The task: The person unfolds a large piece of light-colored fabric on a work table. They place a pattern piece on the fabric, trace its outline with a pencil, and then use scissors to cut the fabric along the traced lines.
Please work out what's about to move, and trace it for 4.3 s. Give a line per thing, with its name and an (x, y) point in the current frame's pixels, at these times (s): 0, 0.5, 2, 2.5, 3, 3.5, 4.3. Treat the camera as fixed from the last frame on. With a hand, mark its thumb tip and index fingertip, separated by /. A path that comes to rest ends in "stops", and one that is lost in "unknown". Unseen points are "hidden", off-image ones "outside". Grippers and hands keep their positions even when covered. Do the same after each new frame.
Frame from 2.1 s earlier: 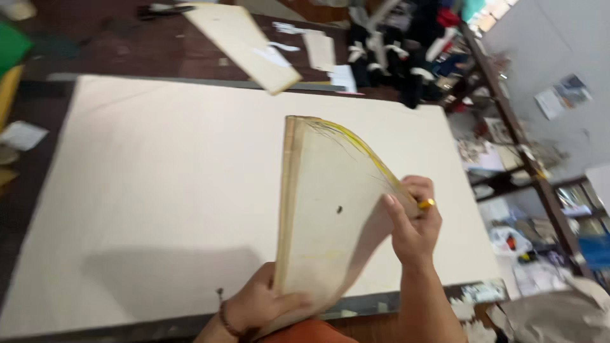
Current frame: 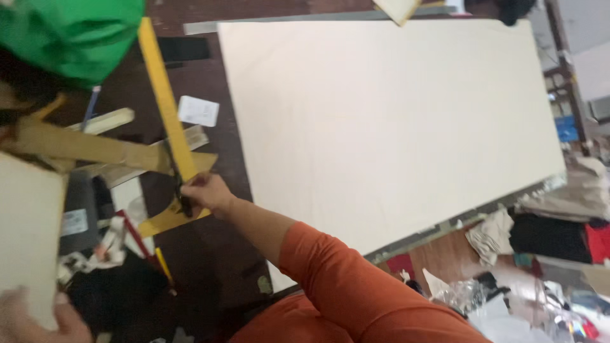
black tailor's scissors: (179, 183) (389, 251) (433, 242) (437, 234) (433, 212) (433, 201) (427, 180)
left hand: (59, 300)/(23, 297) (286, 292)/(286, 274) (387, 255)/(394, 241) (382, 255)/(390, 243) (384, 254)/(390, 243) (390, 252)/(395, 230) (389, 250)/(386, 230)
right hand: (181, 196)/(185, 199) (385, 290)/(386, 285) (433, 262)/(440, 269) (440, 252)/(436, 259) (437, 226)/(426, 234) (434, 218)/(432, 225) (430, 194)/(419, 199)

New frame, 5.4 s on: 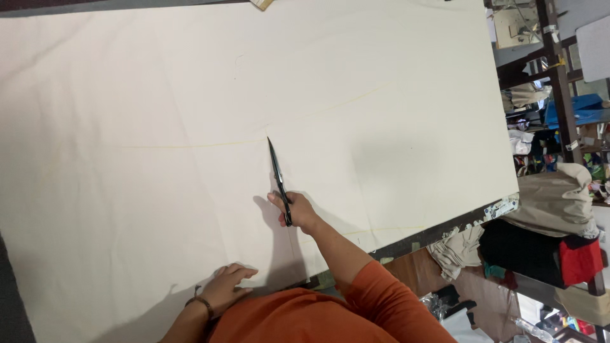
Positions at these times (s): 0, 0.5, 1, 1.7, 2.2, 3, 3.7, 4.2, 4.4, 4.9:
black tailor's scissors: (280, 181) (283, 172) (295, 135) (280, 134) (265, 138) (215, 143) (191, 144) (159, 147) (148, 146) (111, 147)
left hand: (252, 294)/(259, 280) (257, 247)/(262, 234) (270, 187)/(264, 166) (270, 186)/(264, 164) (270, 186)/(264, 164) (268, 189)/(258, 166) (133, 181)/(101, 166) stops
right hand: (269, 201)/(274, 207) (277, 191)/(289, 206) (310, 155)/(322, 147) (299, 154)/(314, 145) (283, 159)/(300, 149) (221, 172)/(247, 160) (193, 170)/(221, 161) (170, 170)/(201, 159) (162, 171)/(189, 161) (118, 177)/(153, 165)

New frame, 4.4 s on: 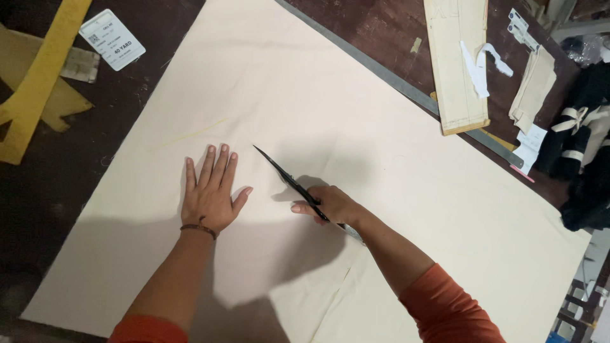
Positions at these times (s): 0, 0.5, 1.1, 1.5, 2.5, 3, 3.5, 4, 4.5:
black tailor's scissors: (294, 183) (273, 168) (259, 159) (315, 323) outside outside outside outside outside
left hand: (251, 195)/(237, 160) (251, 196)/(236, 161) (253, 196)/(238, 161) (200, 257)/(193, 247) outside outside outside outside outside
right hand: (291, 215)/(312, 220) (261, 200)/(288, 205) (252, 195)/(281, 202) outside outside outside outside outside outside

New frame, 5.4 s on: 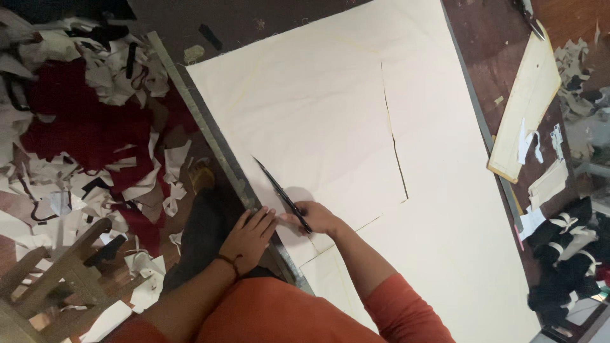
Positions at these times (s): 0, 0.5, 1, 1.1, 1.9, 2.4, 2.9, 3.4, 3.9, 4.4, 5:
black tailor's scissors: (282, 193) (268, 175) (255, 164) (248, 155) (209, 156) (202, 145) (210, 137) (230, 128) (241, 102) (239, 88) (250, 48)
left hand: (275, 246)/(281, 225) (276, 245)/(279, 223) (266, 245)/(278, 227) (266, 244)/(277, 228) (200, 126)/(221, 121) (189, 122)/(204, 115) (192, 125)/(207, 116) (193, 123)/(207, 113) (186, 127)/(199, 118) (169, 105)/(193, 111) (154, 91)/(170, 102)
right hand: (279, 224)/(294, 228) (264, 205)/(280, 210) (251, 189)/(274, 196) (241, 180)/(265, 189) (181, 167)/(182, 190) (171, 141)/(163, 165) (176, 134)/(170, 162) (202, 131)/(204, 162) (211, 101)/(209, 128) (209, 88)/(211, 116) (227, 33)/(213, 59)

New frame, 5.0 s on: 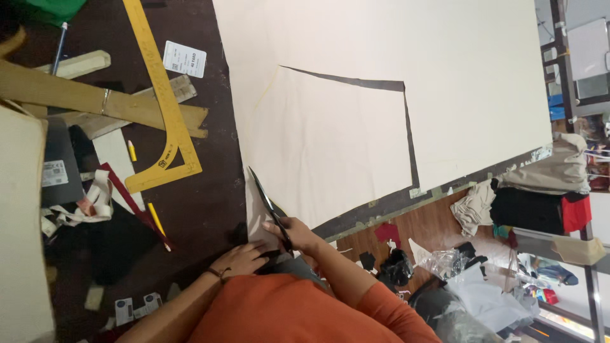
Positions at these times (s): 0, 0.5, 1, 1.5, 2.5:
black tailor's scissors: (271, 209) (257, 201) (241, 189) (238, 168) (233, 144)
left hand: (261, 276)/(269, 265) (246, 280)/(257, 272) (225, 285)/(234, 272) (214, 287)/(225, 276) (204, 290)/(214, 281)
right hand: (263, 229)/(276, 241) (244, 222)/(259, 237) (228, 203)/(230, 222) (222, 180)/(225, 205) (216, 151)/(220, 175)

